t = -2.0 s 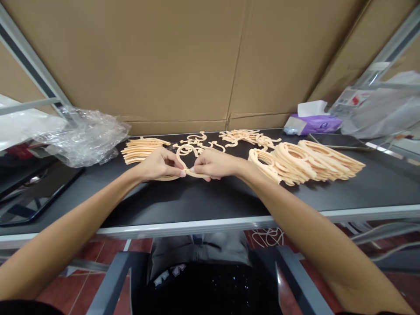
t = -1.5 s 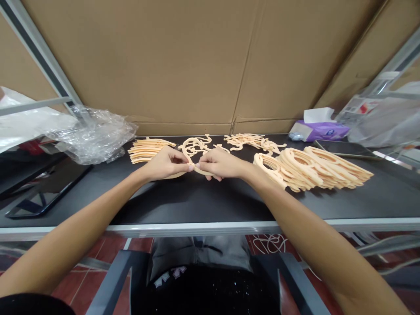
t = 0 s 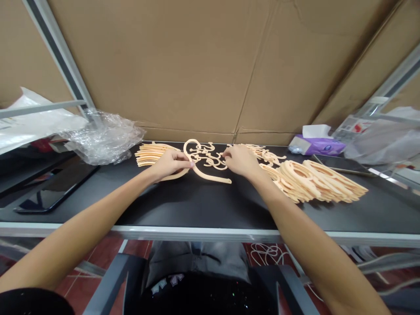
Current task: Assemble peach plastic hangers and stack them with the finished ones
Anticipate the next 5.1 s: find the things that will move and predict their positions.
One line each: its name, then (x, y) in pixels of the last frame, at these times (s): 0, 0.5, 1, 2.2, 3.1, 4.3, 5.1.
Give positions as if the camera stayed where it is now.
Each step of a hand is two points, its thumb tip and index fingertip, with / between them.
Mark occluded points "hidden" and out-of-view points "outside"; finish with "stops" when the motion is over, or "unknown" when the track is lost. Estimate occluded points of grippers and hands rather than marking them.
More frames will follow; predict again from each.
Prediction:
peach hanger body with hook: (192, 164) (194, 168) (193, 174) (178, 180) (171, 181) (173, 175) (169, 173)
peach notched hanger end piece: hidden hidden (238, 155) (225, 151) (228, 179) (213, 162) (216, 162)
left hand: (195, 166)/(193, 167) (198, 172)/(196, 173) (197, 175)/(193, 177) (194, 181)/(201, 183) (202, 185)/(203, 183) (198, 158)/(195, 167) (205, 181)/(202, 182)
right hand: (228, 158)/(221, 159) (248, 156)/(242, 153) (240, 159)/(236, 157) (228, 140)/(223, 143) (213, 170)/(211, 173) (210, 163)/(214, 171) (212, 162)/(214, 168)

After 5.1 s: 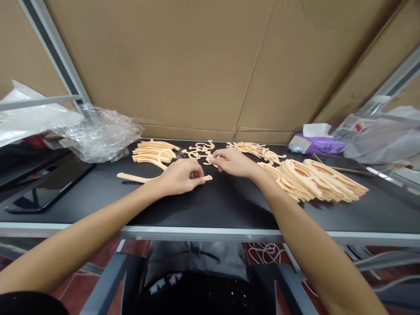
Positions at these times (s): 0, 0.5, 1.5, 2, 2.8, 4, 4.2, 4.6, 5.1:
peach notched hanger end piece: (215, 160) (213, 164) (215, 175) (213, 176) (214, 176) (213, 176) (213, 177) hidden hidden
left hand: (204, 179)/(201, 180) (197, 173)/(196, 175) (195, 174)/(197, 178) stops
right hand: (212, 160)/(213, 166) (209, 166)/(212, 171) (209, 174)/(209, 178) (210, 174)/(210, 177) (208, 175)/(212, 177) (209, 173)/(208, 177) (209, 173)/(207, 177) (211, 173)/(207, 178) (210, 175)/(210, 180)

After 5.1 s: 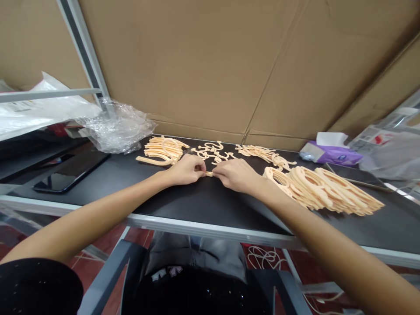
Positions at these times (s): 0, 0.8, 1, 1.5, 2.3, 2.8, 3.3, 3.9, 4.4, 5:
peach hanger body with hook: (174, 162) (173, 161) (173, 161) (178, 168) (179, 174) (180, 173) (189, 175) (189, 174) (192, 167) (196, 158)
peach notched hanger end piece: hidden hidden hidden (230, 174) (239, 177) (240, 173) (243, 173) (243, 173) (245, 169) (249, 172)
peach notched hanger end piece: hidden hidden hidden hidden (264, 155) (238, 138) (198, 144) (173, 131) (176, 140) (172, 135)
left hand: (202, 173)/(204, 176) (204, 170)/(207, 169) (205, 169)/(208, 167) (208, 175)/(206, 177) (204, 184)/(212, 185) (211, 177)/(211, 179) (203, 141)/(201, 151) (172, 118)/(178, 120) (179, 125)/(184, 127) (183, 128)/(185, 131)
right hand: (217, 174)/(217, 179) (217, 171)/(213, 175) (218, 170)/(214, 173) (233, 160)/(231, 167) (268, 159)/(262, 159) (245, 139)/(240, 133) (204, 155)/(198, 151) (188, 171)/(189, 164) (191, 169)/(192, 173) (196, 161)/(196, 158)

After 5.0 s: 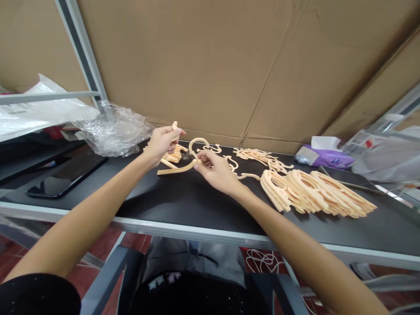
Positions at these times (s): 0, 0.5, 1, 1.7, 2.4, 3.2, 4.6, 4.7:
peach hanger body with hook: (196, 162) (197, 165) (208, 156) (203, 165) (193, 184) (196, 185) (202, 186) (202, 187)
peach notched hanger end piece: (172, 139) (164, 161) (167, 164) (167, 163) (164, 165) hidden (160, 177) (160, 177)
left hand: (183, 132)/(184, 135) (163, 165)/(160, 171) (164, 169)/(156, 175) (163, 167)/(154, 171) (163, 170)/(164, 167) unknown
right hand: (196, 165)/(195, 162) (194, 166)/(196, 171) (204, 159)/(201, 161) (202, 169)/(191, 168) (201, 184)/(186, 183) (164, 175)/(165, 177) (167, 176)/(167, 183) (167, 176)/(167, 183)

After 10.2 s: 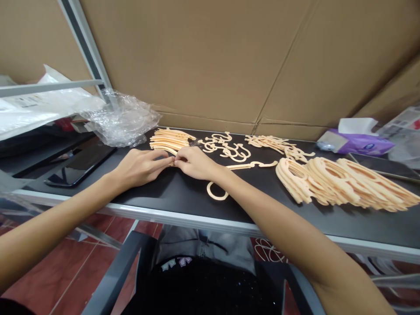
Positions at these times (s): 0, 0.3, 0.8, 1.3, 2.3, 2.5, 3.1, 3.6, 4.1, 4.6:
peach hanger body with hook: (210, 174) (209, 167) (206, 132) (199, 121) (199, 114) (196, 118) (193, 117) (188, 115) (186, 117) (195, 121)
peach notched hanger end piece: (264, 164) (264, 164) hidden hidden hidden hidden (246, 136) (251, 129) (254, 128) (252, 110)
peach notched hanger end piece: hidden (166, 159) (156, 147) (146, 147) (137, 131) (142, 135) (140, 134) (137, 137) stops
left hand: (166, 164)/(172, 162) (165, 161)/(170, 159) (160, 150)/(163, 150) (156, 148)/(157, 146) (217, 136)/(213, 118) (214, 141)/(211, 127) (211, 137)/(207, 128) (205, 121)/(203, 122) (200, 122)/(203, 124) (206, 126)/(205, 140)
right hand: (176, 161)/(176, 168) (180, 149)/(183, 158) (220, 119)/(217, 129) (230, 139)/(231, 143) (232, 138)/(229, 142) (230, 139)/(228, 142) (216, 141)/(214, 145) (223, 132)/(222, 135) (234, 129)/(226, 133) (241, 128)/(230, 130)

